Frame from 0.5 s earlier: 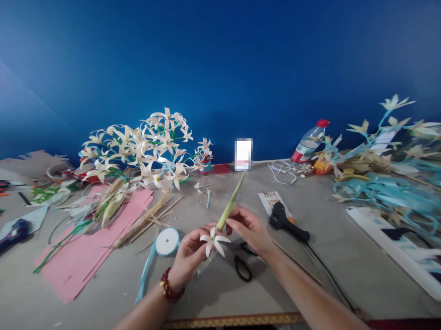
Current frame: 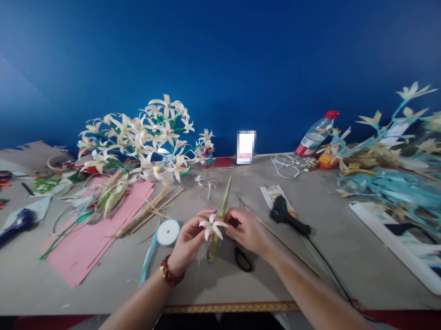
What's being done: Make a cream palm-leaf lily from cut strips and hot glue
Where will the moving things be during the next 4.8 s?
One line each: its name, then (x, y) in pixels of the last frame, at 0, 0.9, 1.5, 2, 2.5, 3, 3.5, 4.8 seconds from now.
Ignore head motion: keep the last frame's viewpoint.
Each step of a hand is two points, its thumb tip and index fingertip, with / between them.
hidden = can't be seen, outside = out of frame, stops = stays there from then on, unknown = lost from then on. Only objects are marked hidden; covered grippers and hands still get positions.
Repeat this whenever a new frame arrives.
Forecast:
long yellow-green palm leaf strip: (221, 220) (217, 237) (218, 237) (217, 233) (218, 238) (219, 232) stops
right hand: (221, 226)/(227, 229) (220, 237)/(223, 236) (222, 236)/(227, 237) (218, 230)/(228, 234) (221, 233)/(225, 232) (221, 231)/(228, 233) (220, 226)/(227, 229) (223, 228)/(226, 230)

